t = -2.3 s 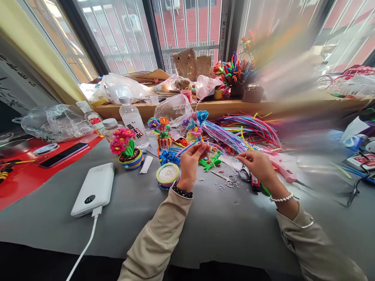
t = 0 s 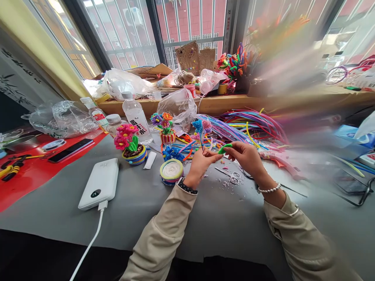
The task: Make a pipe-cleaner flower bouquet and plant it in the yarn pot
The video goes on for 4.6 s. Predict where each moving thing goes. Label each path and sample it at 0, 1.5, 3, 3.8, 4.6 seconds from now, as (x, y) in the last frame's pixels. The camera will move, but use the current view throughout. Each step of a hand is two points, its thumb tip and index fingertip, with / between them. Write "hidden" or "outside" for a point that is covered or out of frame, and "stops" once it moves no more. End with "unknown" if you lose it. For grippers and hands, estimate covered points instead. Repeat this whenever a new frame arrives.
pipe-cleaner flower bouquet: (202, 129) (216, 129) (229, 138) (236, 135) (241, 133)
green pipe-cleaner leaf: (225, 148) (238, 146) (232, 148) (235, 146) (236, 145)
left hand: (224, 156)/(207, 156) (237, 154)/(220, 155) (228, 147)/(231, 155) (230, 149)/(232, 152) (233, 155)/(233, 153)
right hand: (225, 148)/(225, 151) (234, 151)/(232, 154) (237, 145)/(232, 147) stops

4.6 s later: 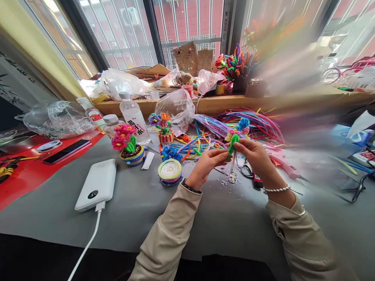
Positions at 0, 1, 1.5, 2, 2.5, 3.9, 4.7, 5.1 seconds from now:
green pipe-cleaner leaf: (233, 144) (222, 144) (219, 144) (221, 147) (220, 143) (227, 145) (229, 144) (225, 144)
left hand: (231, 155)/(230, 153) (229, 153)/(227, 152) (227, 152)/(222, 153) (229, 154)/(222, 157) (225, 152)/(224, 151) (233, 152)/(234, 153) stops
right hand: (233, 144)/(229, 145) (229, 148)/(228, 144) (226, 148)/(227, 148) (227, 148)/(225, 151) (229, 146)/(228, 145) (232, 143)/(231, 144) (228, 148)/(233, 157) (228, 147)/(230, 154)

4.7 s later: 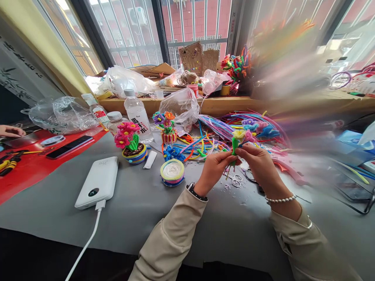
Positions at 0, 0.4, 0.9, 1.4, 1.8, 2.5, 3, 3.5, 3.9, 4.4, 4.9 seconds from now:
pipe-cleaner flower bouquet: (251, 133) (248, 131) (247, 133) (242, 135) (241, 133) (231, 137) (237, 136) (214, 126) (223, 138) (190, 121) (189, 119)
green pipe-cleaner leaf: (235, 146) (231, 146) (230, 147) (224, 146) (221, 145) hidden hidden hidden hidden (191, 138) (190, 137)
green pipe-cleaner leaf: hidden hidden hidden hidden (221, 156) (221, 156) (221, 156) (221, 156) (219, 155) (217, 155) (225, 145)
left hand: (238, 156)/(244, 158) (238, 156)/(242, 156) (238, 156)/(241, 156) (230, 153)/(233, 155) (216, 149)/(220, 143) (215, 146)/(220, 144) (218, 148)/(221, 142) (216, 144)/(220, 141) (211, 146)/(216, 146) (201, 140)/(204, 139) (199, 140)/(203, 140)
right hand: (234, 150)/(239, 160) (234, 149)/(235, 157) (233, 151)/(234, 159) (232, 151)/(231, 151) (257, 138)/(250, 147) (252, 139)/(245, 144) (269, 140)/(255, 155) (218, 156)/(218, 157) (207, 158)/(206, 153) (214, 152)/(214, 152) (225, 148)/(223, 142)

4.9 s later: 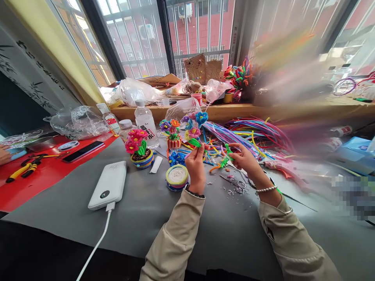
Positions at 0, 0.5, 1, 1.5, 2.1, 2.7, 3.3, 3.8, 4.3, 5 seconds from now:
pipe-cleaner flower bouquet: (194, 126) (213, 128) (225, 133) (234, 137) (238, 137) (238, 136) (242, 142) (236, 139) (222, 131) (180, 125)
green pipe-cleaner leaf: (195, 143) (208, 145) (216, 148) (223, 150) (225, 151) (226, 149) (226, 149) (224, 149) (211, 141) (188, 139)
green pipe-cleaner leaf: (228, 151) (234, 149) (233, 152) (231, 152) (231, 150) (230, 149) (229, 151) (227, 151) (215, 144) (193, 140)
green pipe-cleaner leaf: (223, 162) (223, 162) (223, 162) (223, 162) (223, 162) (223, 162) (223, 162) (223, 162) (223, 162) (228, 152)
left hand: (204, 146)/(207, 146) (217, 151)/(220, 151) (225, 155)/(227, 154) (230, 157)/(233, 158) (233, 160)/(236, 162) (232, 160)/(237, 160) (228, 162)/(232, 166) (227, 161)/(230, 168) (217, 152)/(221, 157) (199, 143)/(202, 146)
right hand: (228, 154)/(226, 148) (233, 148)/(232, 150) (232, 153)/(228, 151) (229, 156)/(231, 155) (232, 155)/(238, 152) (231, 154)/(231, 159) (228, 155)/(233, 160) (227, 154)/(233, 160) (227, 150)/(226, 149) (228, 150)/(231, 150)

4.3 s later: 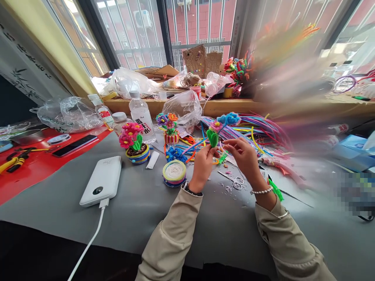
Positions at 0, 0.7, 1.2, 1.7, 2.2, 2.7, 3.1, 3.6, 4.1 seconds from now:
pipe-cleaner flower bouquet: (221, 126) (177, 119) (201, 118) (212, 120) (227, 128) (233, 131) (231, 130) (233, 131) (238, 133)
green pipe-cleaner leaf: (210, 137) (186, 134) (199, 135) (207, 137) (215, 140) (220, 144) (220, 144) (223, 146) (226, 149)
green pipe-cleaner leaf: (214, 140) (190, 135) (203, 138) (211, 139) (219, 143) (224, 146) (224, 146) (226, 147) (229, 149)
green pipe-cleaner leaf: (223, 158) (226, 148) (227, 144) (222, 147) (236, 146) (234, 146) (235, 147) (238, 149) (239, 153)
left hand: (215, 147)/(219, 153) (197, 138)/(201, 141) (209, 143)/(212, 146) (217, 146)/(220, 148) (222, 151)/(225, 156) (225, 155)/(227, 160) (229, 155)/(230, 158) (231, 157)/(231, 160) (233, 160)/(237, 165)
right hand: (225, 146)/(224, 145) (227, 146)/(229, 146) (234, 145)/(235, 140) (225, 152)/(225, 151) (231, 149)/(233, 154) (227, 150)/(229, 153) (229, 151)/(228, 149) (229, 154)/(232, 152) (230, 159)/(234, 157)

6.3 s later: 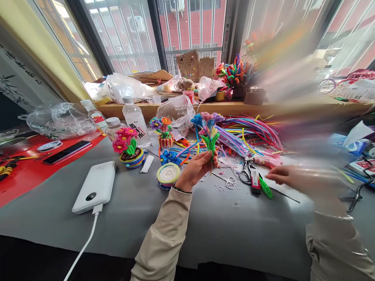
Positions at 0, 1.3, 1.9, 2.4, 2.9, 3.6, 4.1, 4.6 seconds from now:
pipe-cleaner flower bouquet: (207, 126) (191, 124) (212, 126) (212, 127) (226, 133) (221, 131) stops
long green pipe-cleaner leaf: (265, 187) (233, 151) (221, 153) (216, 143) (223, 144) stops
left hand: (214, 152)/(217, 155) (204, 162)/(203, 169) (215, 159)/(218, 166) (217, 153)/(220, 157) (217, 155)/(221, 161) (216, 155)/(221, 158) (216, 155)/(218, 163) (217, 155)/(221, 162)
right hand: (265, 180)/(270, 185) (233, 144)/(232, 148) (223, 148)/(224, 144) (220, 152)/(218, 148) (223, 150)/(224, 150) (220, 153)/(221, 152) stops

